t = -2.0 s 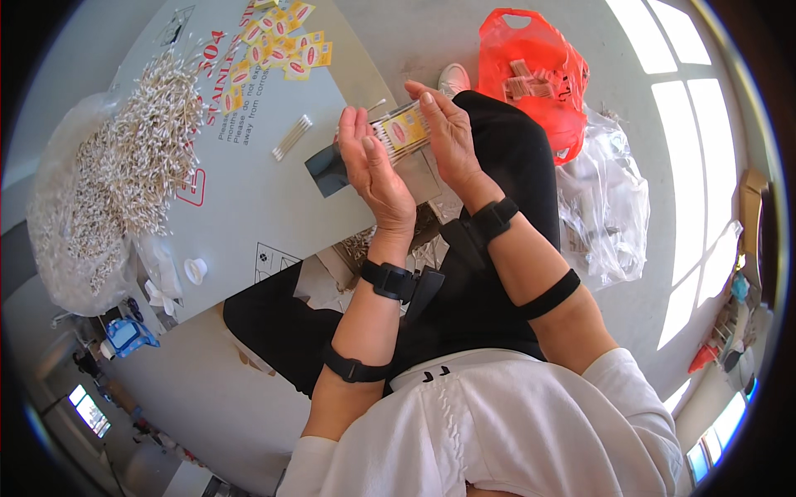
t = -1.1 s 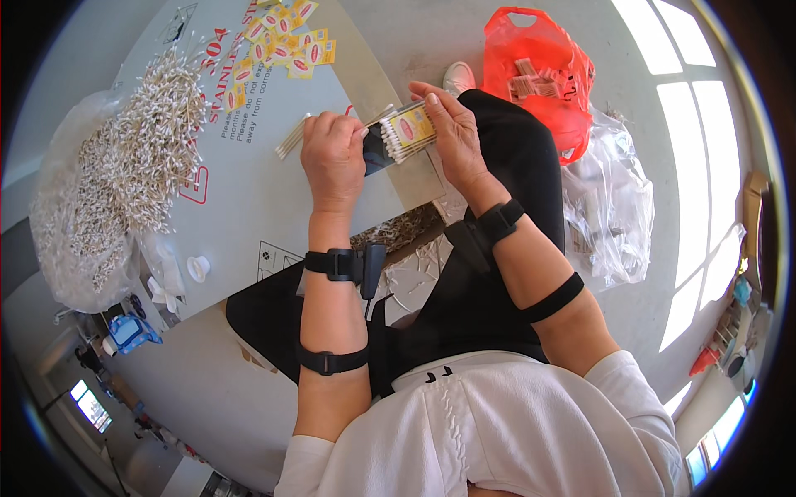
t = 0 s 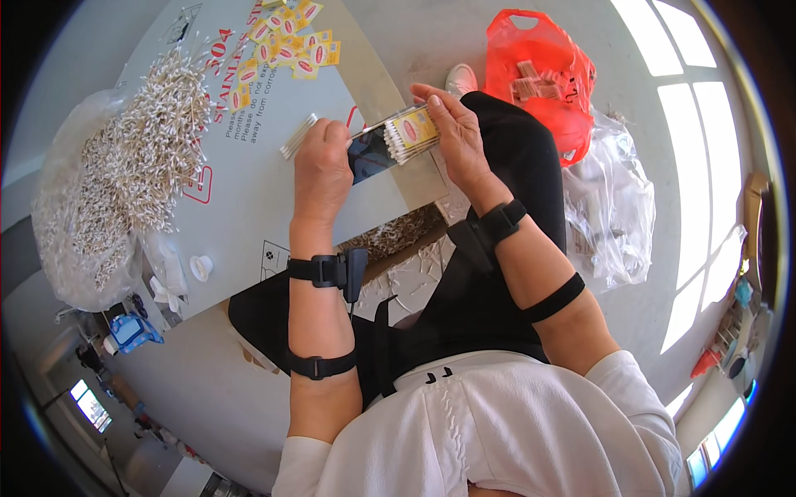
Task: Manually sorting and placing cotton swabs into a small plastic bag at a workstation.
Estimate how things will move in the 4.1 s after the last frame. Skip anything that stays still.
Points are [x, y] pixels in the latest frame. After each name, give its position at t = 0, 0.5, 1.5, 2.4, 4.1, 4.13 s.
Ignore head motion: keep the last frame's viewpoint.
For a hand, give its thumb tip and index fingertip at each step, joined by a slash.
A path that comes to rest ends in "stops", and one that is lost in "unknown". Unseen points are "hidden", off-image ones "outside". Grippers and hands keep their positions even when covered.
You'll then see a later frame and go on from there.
small clear plastic bag: [430, 125] [431, 124] [451, 114] stops
single cotton swab: [369, 128] [388, 116] hidden hidden hidden hidden
left hand: [344, 139]/[344, 140] [370, 130]/[368, 116] unknown
right hand: [431, 96]/[412, 90] [430, 96]/[413, 87] [452, 86]/[441, 104] [465, 82]/[462, 94] [429, 161]/[423, 154] [428, 162]/[422, 154]

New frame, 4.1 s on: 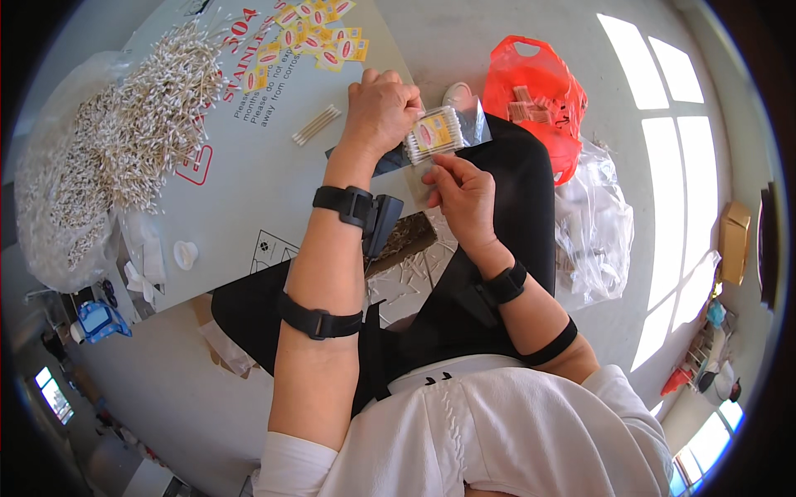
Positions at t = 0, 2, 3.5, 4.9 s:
bundle of cotton swabs with yellow label: [434, 133] [417, 136] stops
small bunch of cotton swabs: [316, 124] [326, 120] [270, 139] [298, 176]
left hand: [416, 112]/[412, 114] [327, 132]/[311, 109] [266, 155]/[262, 157] [281, 171]/[276, 160]
right hand: [435, 168]/[429, 160] [350, 159]/[346, 144] unknown

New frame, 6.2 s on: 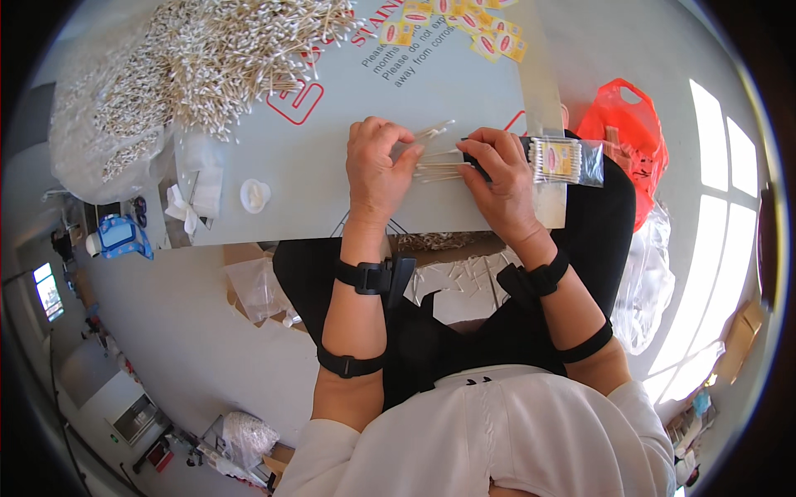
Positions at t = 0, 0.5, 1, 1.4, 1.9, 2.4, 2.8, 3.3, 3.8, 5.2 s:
small bunch of cotton swabs: [433, 155] [432, 156] [432, 156] [432, 156] [432, 156] [432, 156] [432, 156] [432, 156] [441, 162] [456, 152]
loose handful of cotton swabs: hidden hidden [314, 78] [406, 91] [413, 90] [435, 83] [462, 108] [432, 104] stops
left hand: [410, 148]/[403, 139] [295, 64]/[281, 83] [322, 104]/[320, 108] [381, 122]/[368, 112] [405, 121]/[387, 76] [408, 93]/[403, 87] [428, 114]/[423, 110] [387, 141]/[373, 133] [402, 150]/[402, 144] [455, 151]/[407, 101]
right hand: [467, 167]/[469, 149] [467, 169]/[468, 152] [470, 167]/[470, 155] [464, 166]/[463, 157] [463, 166]/[464, 157] [464, 167]/[463, 157] [458, 173]/[459, 148] [482, 136]/[478, 119] [486, 141]/[481, 135] [467, 83]/[467, 81]

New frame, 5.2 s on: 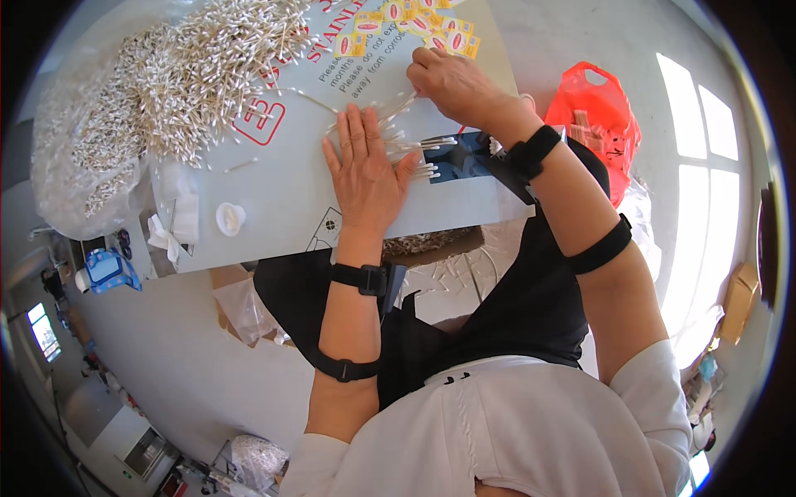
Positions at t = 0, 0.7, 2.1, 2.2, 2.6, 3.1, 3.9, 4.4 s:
small bunch of cotton swabs: [418, 154] [417, 141] [426, 144] [428, 144] [434, 148] [440, 151] [435, 157] [426, 158]
left hand: [419, 153]/[367, 110] [414, 135]/[366, 96] [428, 169]/[407, 131] [434, 176]/[410, 134] [440, 180]/[410, 134] [446, 175]/[426, 123] [430, 150]/[397, 108] unknown
right hand: [425, 85]/[425, 83] [488, 108]/[492, 103] [440, 124]/[444, 122] [440, 122]/[442, 119] [434, 106]/[433, 105] [461, 121]/[458, 113] [448, 128]/[445, 105] [603, 190]/[598, 181]

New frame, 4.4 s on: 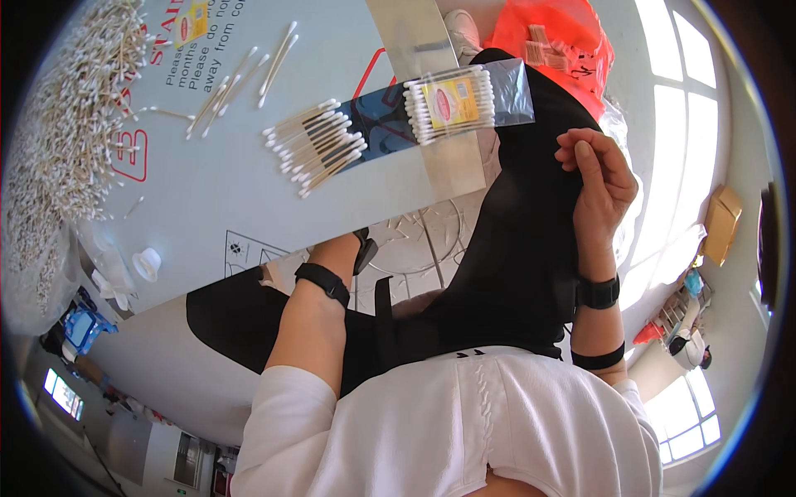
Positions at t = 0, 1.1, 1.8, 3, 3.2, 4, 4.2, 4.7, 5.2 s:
single cotton swab: hidden [396, 191] [388, 283] [380, 297] [359, 297] [376, 286] [388, 293] [407, 277] [391, 255]
right hand: [580, 144]/[574, 131] [555, 126]/[552, 116] [414, 266]/[405, 262] [408, 278]/[401, 288] [414, 265]/[405, 283] [424, 263]/[396, 253] [418, 253]/[392, 252] [421, 273]/[402, 263] [396, 273]/[385, 258]

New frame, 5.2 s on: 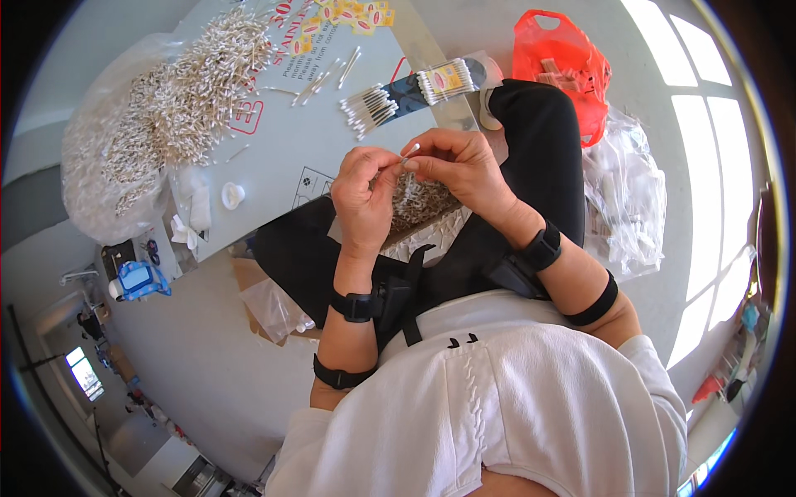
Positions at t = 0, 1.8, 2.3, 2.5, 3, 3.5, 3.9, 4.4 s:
left hand: [402, 166]/[396, 163] [377, 137]/[341, 110] [314, 112]/[313, 96] [313, 101]/[317, 83] [310, 101]/[318, 81] [317, 115]/[319, 95] [392, 157]/[362, 118] [390, 164]/[374, 138]
right hand: [410, 161]/[404, 155] [399, 103]/[396, 90] [400, 78]/[398, 62] [391, 78]/[387, 63] [387, 74]/[383, 62] [396, 71]/[390, 56] [421, 110]/[416, 105] [409, 146]/[406, 135]

